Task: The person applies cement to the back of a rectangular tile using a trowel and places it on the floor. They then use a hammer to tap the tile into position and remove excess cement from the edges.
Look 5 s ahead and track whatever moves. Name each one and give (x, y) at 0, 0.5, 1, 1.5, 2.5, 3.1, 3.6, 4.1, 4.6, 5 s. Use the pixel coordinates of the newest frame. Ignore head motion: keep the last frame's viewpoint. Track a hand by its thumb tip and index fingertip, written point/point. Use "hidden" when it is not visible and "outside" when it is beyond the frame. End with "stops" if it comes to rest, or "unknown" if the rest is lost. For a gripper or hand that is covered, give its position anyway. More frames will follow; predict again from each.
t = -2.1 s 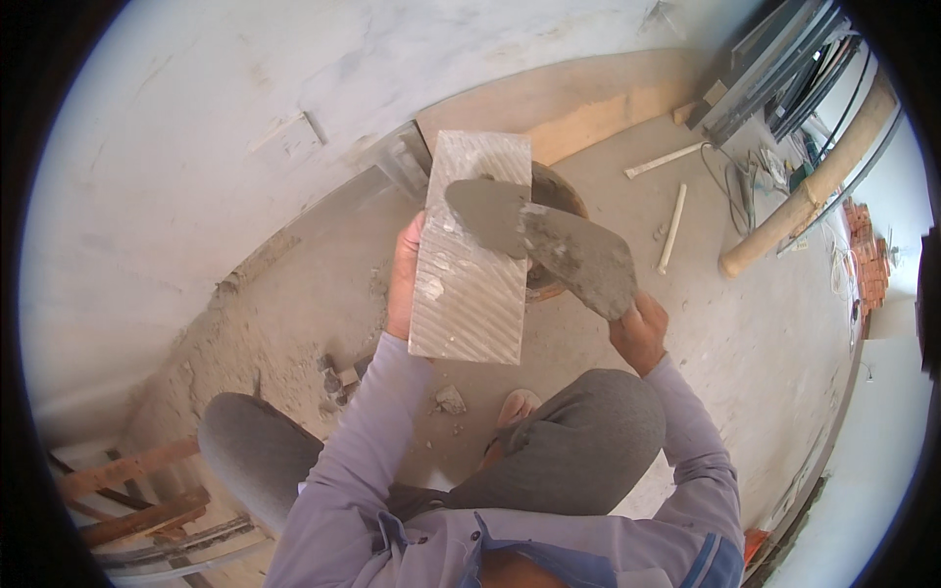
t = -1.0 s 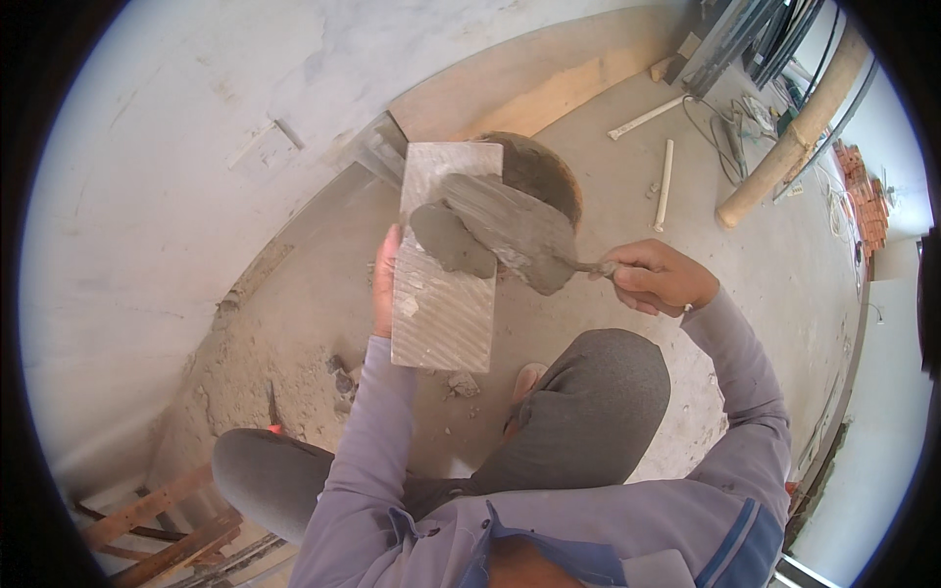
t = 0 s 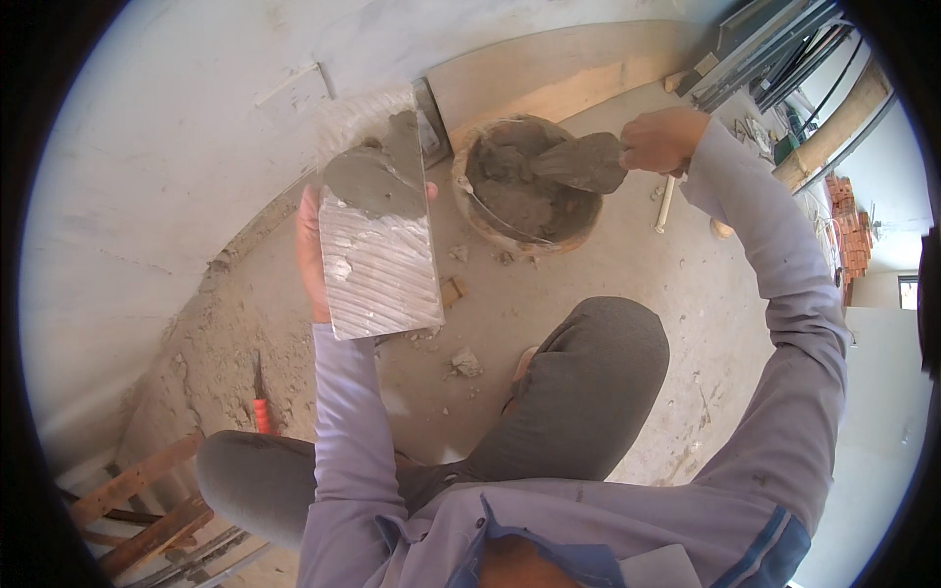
rectangular tile with ribbed back: (376, 216) (376, 222) (376, 223) (457, 211) (503, 169) (425, 181) (383, 207) (380, 229) (381, 231) (402, 213)
steel trowel with wooden handle: (595, 162) (571, 171) (551, 189) (621, 198) (607, 206) (620, 173) (595, 174) (573, 176) (547, 185) (575, 185)
left hand: (305, 192)/(359, 158) (310, 199)/(372, 168) (312, 200)/(369, 168) (396, 185)/(436, 172) (428, 131)/(477, 117) (354, 160)/(406, 134) (317, 202)/(350, 171) (320, 227)/(353, 197) (327, 228)/(355, 201) (343, 205)/(378, 180)
right hand: (637, 159)/(656, 161) (592, 164)/(622, 179) (584, 200)/(600, 219) (665, 251)/(660, 256) (611, 267)/(625, 246) (668, 236)/(668, 217) (634, 173)/(651, 178) (601, 172)/(628, 177) (588, 195)/(597, 204) (621, 229)/(611, 213)

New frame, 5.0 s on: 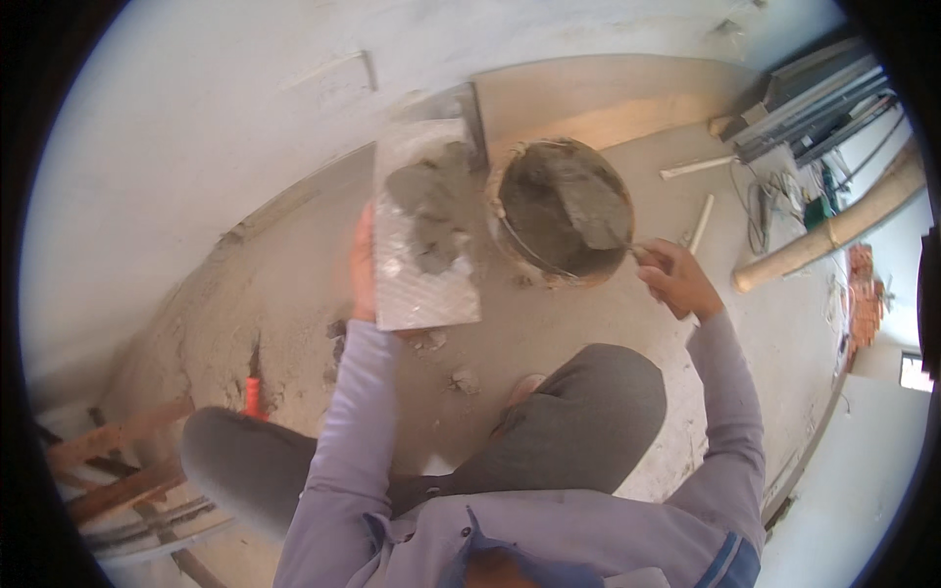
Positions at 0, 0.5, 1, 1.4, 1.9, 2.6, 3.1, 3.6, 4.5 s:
rectangular tile with ribbed back: (425, 225) (533, 154) (566, 163) (618, 192) (577, 164) (536, 141) (528, 190) (493, 238) (489, 239)
steel trowel with wooden handle: (603, 220) (672, 217) (666, 240) (710, 263) (749, 275) (652, 289) (715, 247) (661, 217) (679, 186)
left hand: (365, 208)/(405, 186) (462, 131)/(511, 109) (499, 133)/(549, 113) (551, 136)/(616, 129) (506, 115)/(569, 102) (466, 114)/(521, 91) (467, 159)/(508, 147) (435, 201)/(485, 197) (438, 214)/(469, 205)
right hand: (642, 274)/(634, 255) (673, 319)/(692, 280) (652, 300)/(668, 292) (690, 306)/(705, 306) (725, 350)/(742, 335) (696, 375)/(702, 353) (740, 316)/(748, 285) (692, 214)/(702, 219) (710, 185)/(716, 179)

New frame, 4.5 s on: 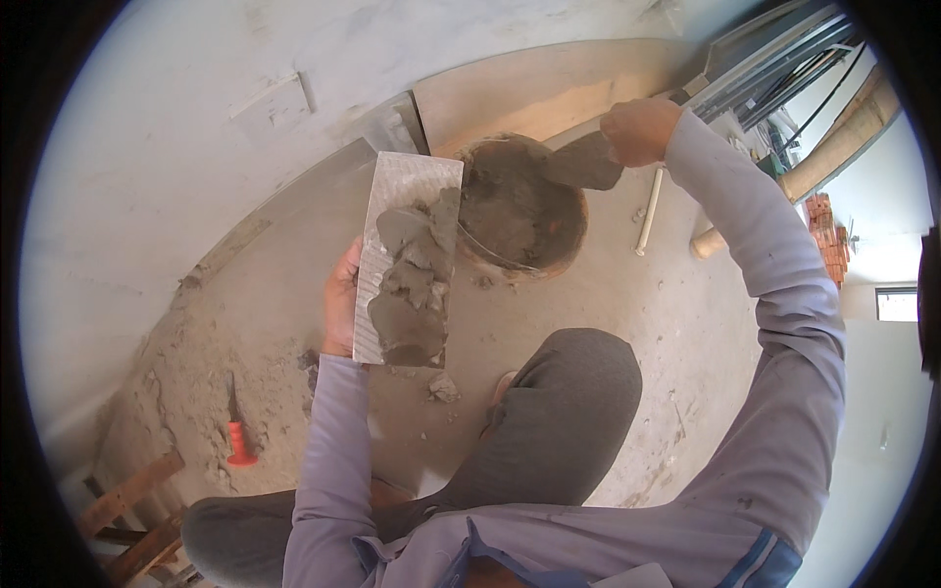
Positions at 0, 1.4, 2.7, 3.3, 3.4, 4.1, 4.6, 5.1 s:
rectangular tile with ribbed back: (409, 260) (408, 273) (522, 253) (501, 240) (498, 243) (424, 228) (403, 256) (414, 248)
steel trowel with wooden handle: (591, 162) (560, 209) (614, 233) (595, 223) (588, 227) (585, 171) (557, 176) (547, 181)
left hand: (356, 248)/(383, 232) (361, 259)/(385, 243) (471, 208)/(516, 197) (463, 200)/(498, 181) (458, 204)/(496, 185) (356, 208)/(398, 185) (347, 237)/(376, 214) (361, 229)/(388, 203)
right hand: (622, 154)/(628, 146) (613, 239)/(611, 232) (597, 278)/(609, 275) (662, 265)/(640, 270) (653, 266)/(636, 277) (621, 182)/(620, 182) (585, 171)/(597, 171) (582, 183)/(604, 187)

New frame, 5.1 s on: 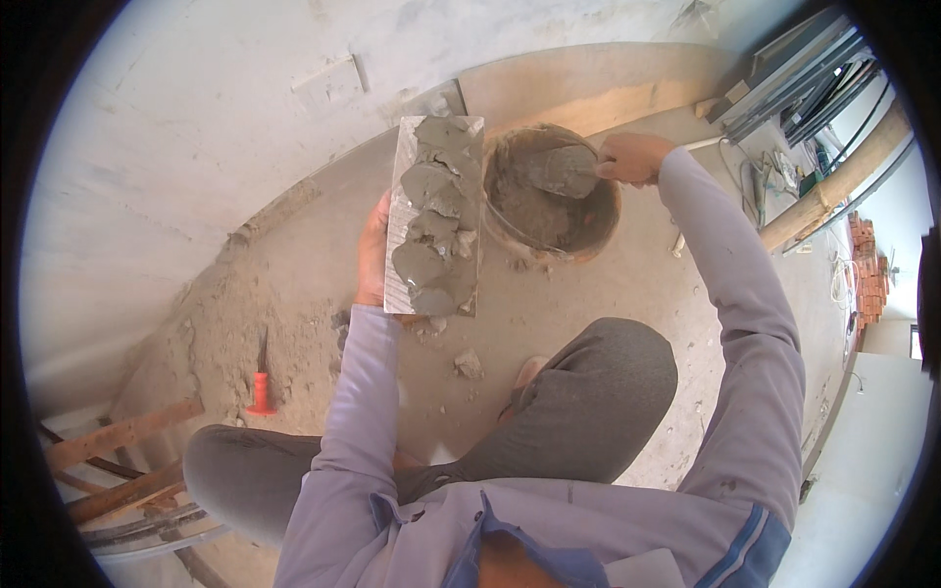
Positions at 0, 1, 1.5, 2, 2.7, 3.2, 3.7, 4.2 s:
rectangular tile with ribbed back: (434, 218) (512, 142) (501, 136) (504, 166) (437, 195) (435, 211) (478, 213) (531, 191)
steel trowel with wooden handle: (570, 171) (600, 218) (631, 245) (627, 227) (605, 181) (591, 185) (623, 199) (597, 224)
left hand: (387, 197)/(413, 177) (465, 116)/(503, 106) (443, 114)/(487, 98) (458, 139)/(481, 116) (379, 173)/(411, 149) (382, 180)/(420, 166) (438, 184)/(472, 178) (490, 164)/(515, 142)
right hand: (603, 173)/(626, 178) (585, 267)/(604, 252) (626, 281)/(642, 272) (630, 255)/(639, 243) (631, 179)/(630, 173) (623, 191)/(639, 200) (673, 252)/(667, 244) (588, 267)/(604, 267)

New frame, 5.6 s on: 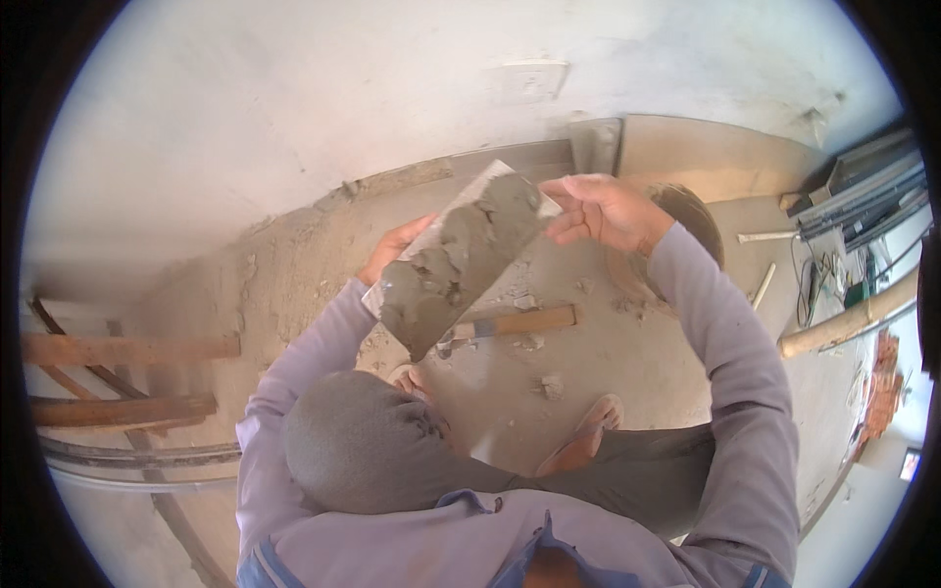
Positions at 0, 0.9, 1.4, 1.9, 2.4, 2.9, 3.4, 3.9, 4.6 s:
rectangular tile with ribbed back: (462, 257) (413, 234) (417, 226) (411, 221) (408, 207) (407, 201) (401, 189) stops
left hand: (428, 221)/(459, 215) (346, 249)/(377, 235) (356, 241)/(378, 235) (353, 241)/(371, 231) (345, 233)/(358, 228) (364, 218)/(364, 223) (364, 205)/(354, 217) (367, 205)/(357, 215) (359, 208)/(356, 217)
right hand: (563, 181)/(539, 195) (485, 216)/(480, 212) (477, 205)/(476, 205) (467, 200)/(467, 203) (469, 186)/(469, 193) (473, 185)/(469, 191) (456, 173)/(461, 183) stops

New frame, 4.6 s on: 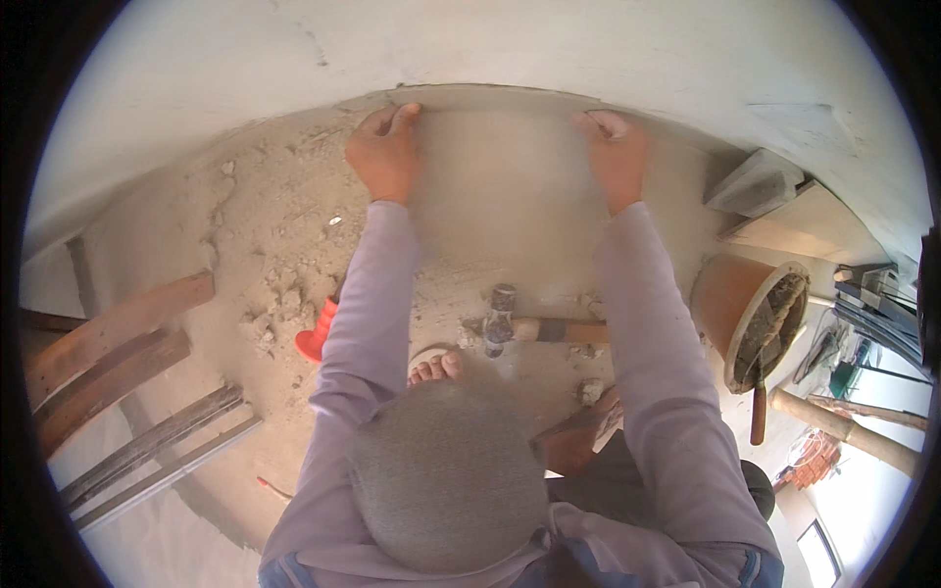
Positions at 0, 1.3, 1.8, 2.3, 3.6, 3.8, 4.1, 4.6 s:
rectangular tile with ribbed back: (494, 98) (498, 95) (493, 93) (485, 88) (482, 83) (483, 84) (474, 81) (459, 83)
ball-peen hammer with wooden handle: (547, 331) (547, 331) (547, 331) (547, 331) (508, 251) (513, 242) (516, 233) (517, 230)
left hand: (413, 105)/(404, 113) (418, 101)/(404, 103) (412, 100)/(399, 100) (412, 97)/(397, 100) (395, 140)/(394, 101) (394, 138)/(393, 104) (388, 142)/(387, 105) (390, 141)/(384, 104)
right hand: (578, 113)/(584, 120) (573, 117)/(579, 118) (573, 116)/(574, 116) (570, 116)/(575, 116) (476, 298)/(483, 303) (481, 292)/(490, 296) stops

